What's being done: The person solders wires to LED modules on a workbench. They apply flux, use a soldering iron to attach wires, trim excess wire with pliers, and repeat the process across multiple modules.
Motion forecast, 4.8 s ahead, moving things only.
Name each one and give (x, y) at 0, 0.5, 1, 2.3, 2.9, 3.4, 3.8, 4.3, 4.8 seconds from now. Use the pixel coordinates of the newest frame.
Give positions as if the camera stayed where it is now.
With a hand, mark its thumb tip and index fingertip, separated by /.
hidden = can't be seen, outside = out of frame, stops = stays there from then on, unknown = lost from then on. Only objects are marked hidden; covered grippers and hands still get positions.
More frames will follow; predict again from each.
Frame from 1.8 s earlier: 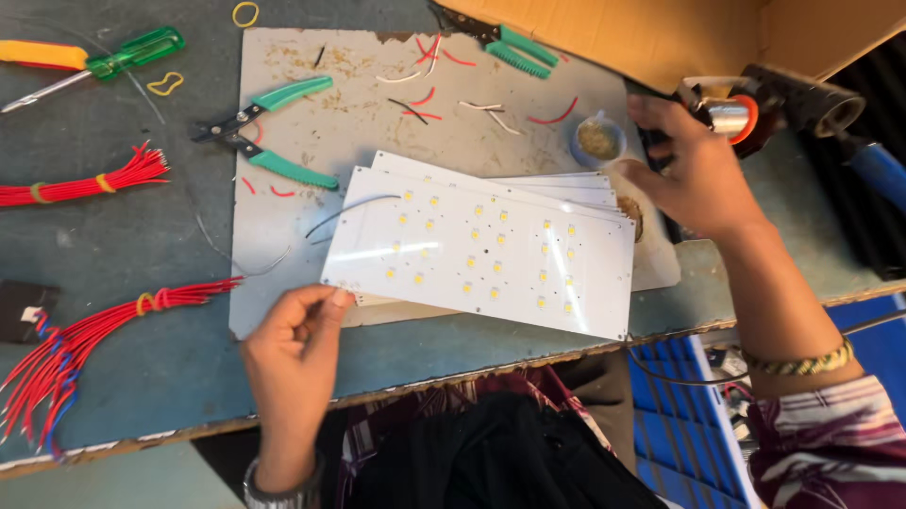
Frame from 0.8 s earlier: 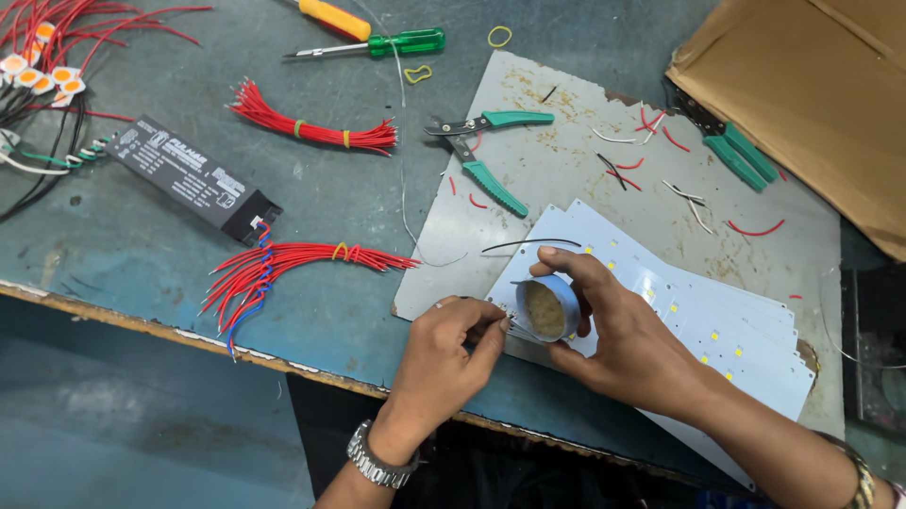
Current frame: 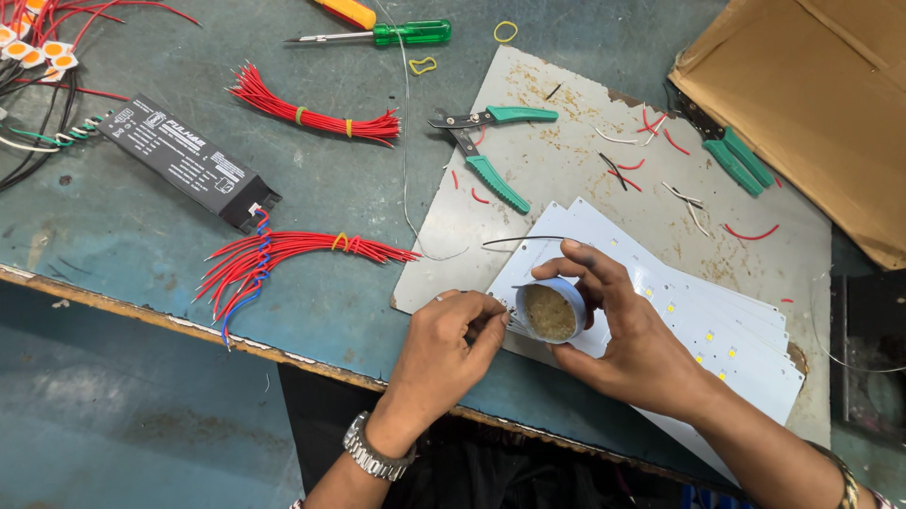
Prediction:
small blue flux cup: (549, 311) (555, 313) (670, 189) stops
blue soldering iron: hidden hidden hidden hidden outside outside outside (877, 369) (650, 235)
left hand: (502, 319)/(498, 312) (503, 319)/(499, 312) (505, 326)/(499, 319) (499, 333)/(492, 327) (470, 332)/(463, 326) (471, 337)/(464, 332) (471, 325)/(467, 320) (506, 333)/(498, 326) (513, 334)/(506, 328)
right hand: (555, 347)/(565, 246) (567, 348)/(576, 242) (642, 214)/(722, 127) (905, 386)/(901, 362) outside outside outside outside/(873, 360) (606, 220)/(598, 219)

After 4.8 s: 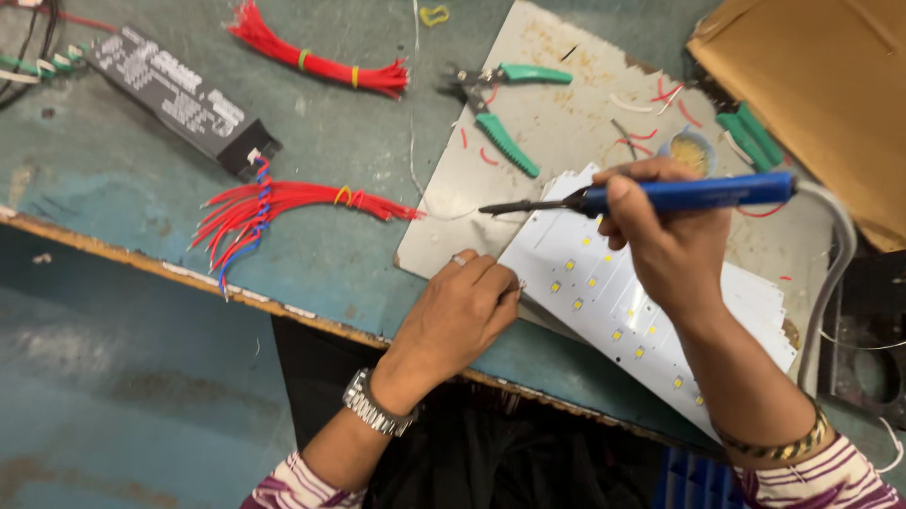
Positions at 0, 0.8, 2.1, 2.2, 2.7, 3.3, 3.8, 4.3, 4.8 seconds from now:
blue soldering iron: (665, 197) (652, 184) (740, 305) (732, 315) (711, 314) (738, 313) (715, 312) (728, 306) (703, 307)
right hand: (618, 183)/(609, 183) (611, 169)/(603, 176) (700, 281)/(688, 281) (683, 292)/(675, 287) (653, 293)/(650, 288) (688, 289)/(682, 282) (662, 291)/(660, 286) (680, 284)/(671, 279) (648, 291)/(644, 284)

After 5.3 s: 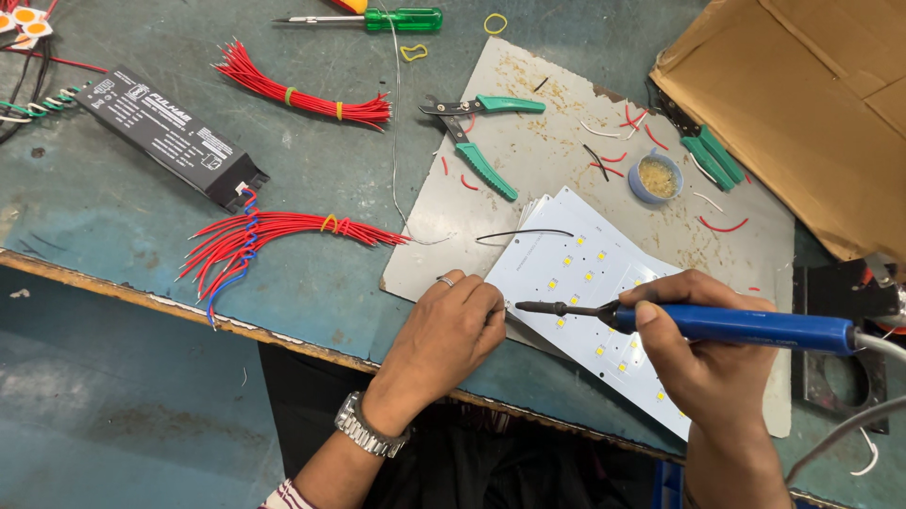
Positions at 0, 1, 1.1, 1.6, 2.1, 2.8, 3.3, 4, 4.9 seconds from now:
blue soldering iron: (691, 321) (744, 333) (753, 338) (840, 406) (787, 418) (694, 437) (784, 448) (691, 439) (719, 459)
white LED board: (616, 342) (616, 342) (616, 342) (616, 342) (742, 374) (753, 378) (498, 333) outside hidden
left hand: (500, 315)/(491, 313) (500, 315)/(493, 310) (499, 315)/(493, 309) (528, 419)/(533, 410) (601, 400)/(589, 379) (578, 401)/(574, 375) (416, 354)/(420, 316) outside unknown
right hand: (638, 304)/(635, 299) (714, 316)/(700, 312) (731, 320)/(716, 316) (870, 442)/(842, 402) (794, 399)/(803, 383) (657, 436)/(679, 420) (757, 440)/(768, 408) (669, 424)/(698, 406) (710, 430)/(729, 408)

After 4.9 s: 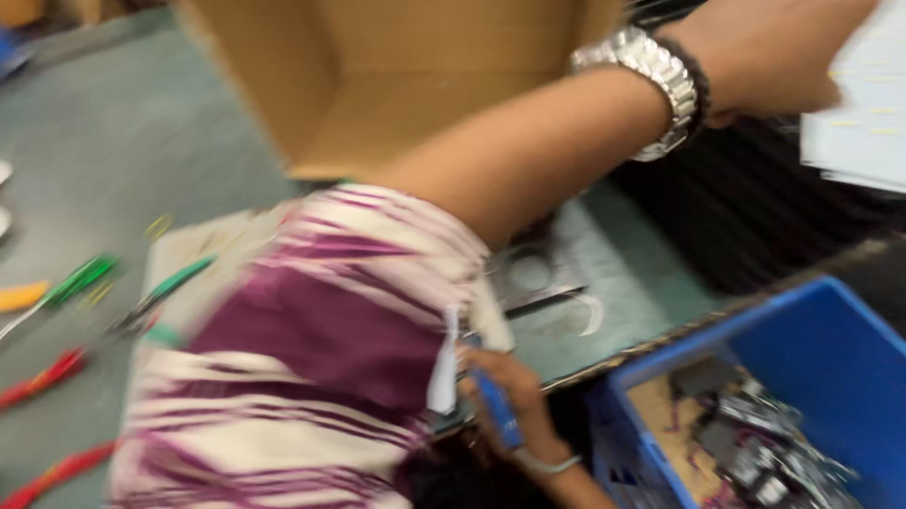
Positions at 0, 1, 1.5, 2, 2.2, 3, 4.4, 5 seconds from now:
blue soldering iron: (488, 396) (448, 280) (451, 290) (506, 352) (514, 358) (419, 260) (467, 308) (509, 336)
stack of white LED boards: (444, 375) (372, 352) (375, 348) (390, 369) (391, 369) (352, 374) (346, 388) (373, 372)
right hand: (467, 379)/(466, 351) (437, 331)/(433, 269) (438, 346)/(434, 278) (485, 406)/(489, 336) (488, 406)/(496, 337) (429, 282)/(400, 254) (458, 337)/(447, 300) (491, 365)/(497, 332)

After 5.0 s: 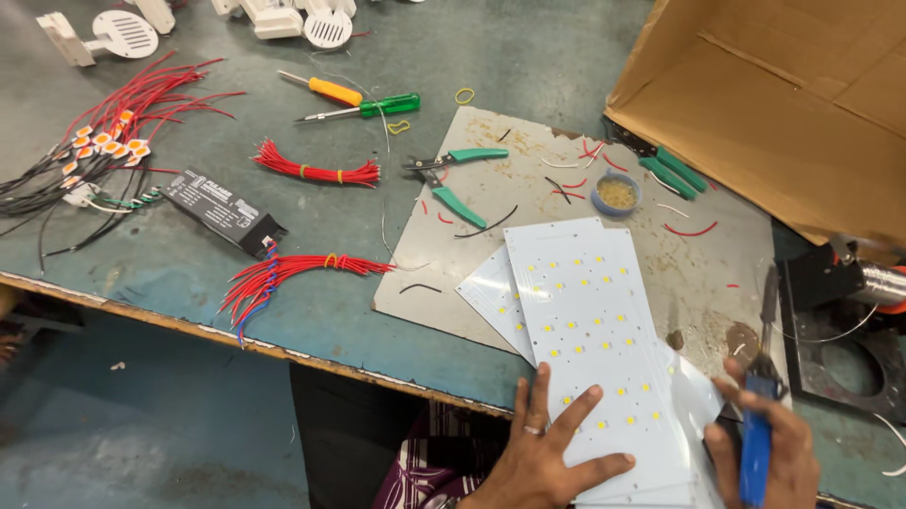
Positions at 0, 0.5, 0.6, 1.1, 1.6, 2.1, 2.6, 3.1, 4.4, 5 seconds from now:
blue soldering iron: (757, 417) (795, 457) (772, 400) (691, 317) (700, 321) (824, 369) (825, 363) (827, 357) (721, 223) (702, 228)
stack of white LED boards: (592, 353) (601, 370) (601, 370) (605, 357) (632, 375) (624, 344) stops
thin silver solder wire: (382, 209) (382, 209) (382, 209) (382, 209) (382, 209) (382, 209) (384, 190) (410, 163) (403, 156) (403, 154)
left hand: (603, 486)/(620, 463) (518, 426)/(518, 324) (523, 357)/(500, 281) (561, 303)/(554, 256) (619, 377)/(594, 307) (410, 270)/(402, 250) (400, 276)/(405, 262) (486, 241)/(480, 239) (537, 261)/(535, 259) (539, 262)/(537, 260)
right hand: (706, 426)/(746, 404) (714, 451)/(777, 433) (696, 414)/(758, 378) (631, 345)/(681, 296) (638, 350)/(688, 300) (775, 378)/(819, 348) (792, 378)/(775, 334) (842, 386)/(839, 355) (688, 207)/(673, 219) (672, 214)/(659, 225)

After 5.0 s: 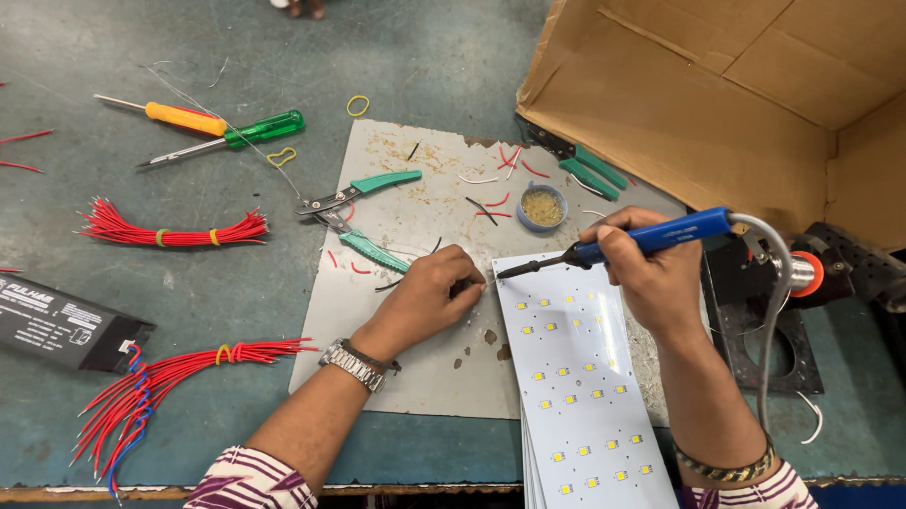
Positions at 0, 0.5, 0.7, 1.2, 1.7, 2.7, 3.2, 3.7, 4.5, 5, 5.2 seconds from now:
blue soldering iron: (637, 242) (637, 245) (640, 247) (635, 251) (631, 248) (634, 247) (610, 331) (622, 349) (647, 269) (629, 261) (635, 260)
thin silver solder wire: (300, 195) (297, 195) (297, 196) (298, 198) (297, 198) (298, 200) (289, 198) (288, 198) (282, 207) stops
left hand: (478, 289)/(476, 286) (484, 294)/(482, 287) (485, 300)/(484, 293) (487, 295)/(483, 289) (488, 289)/(485, 283) (490, 287)/(486, 280) (470, 269)/(464, 269) (479, 287)/(477, 285) stops
right hand: (607, 230)/(595, 241) (607, 234)/(596, 243) (611, 237)/(599, 245) (601, 241)/(592, 248) (600, 237)/(590, 246) (607, 236)/(596, 244) (582, 347)/(588, 300) (582, 392)/(607, 336) (626, 256)/(611, 258) (605, 248)/(593, 253) (613, 247)/(600, 250)

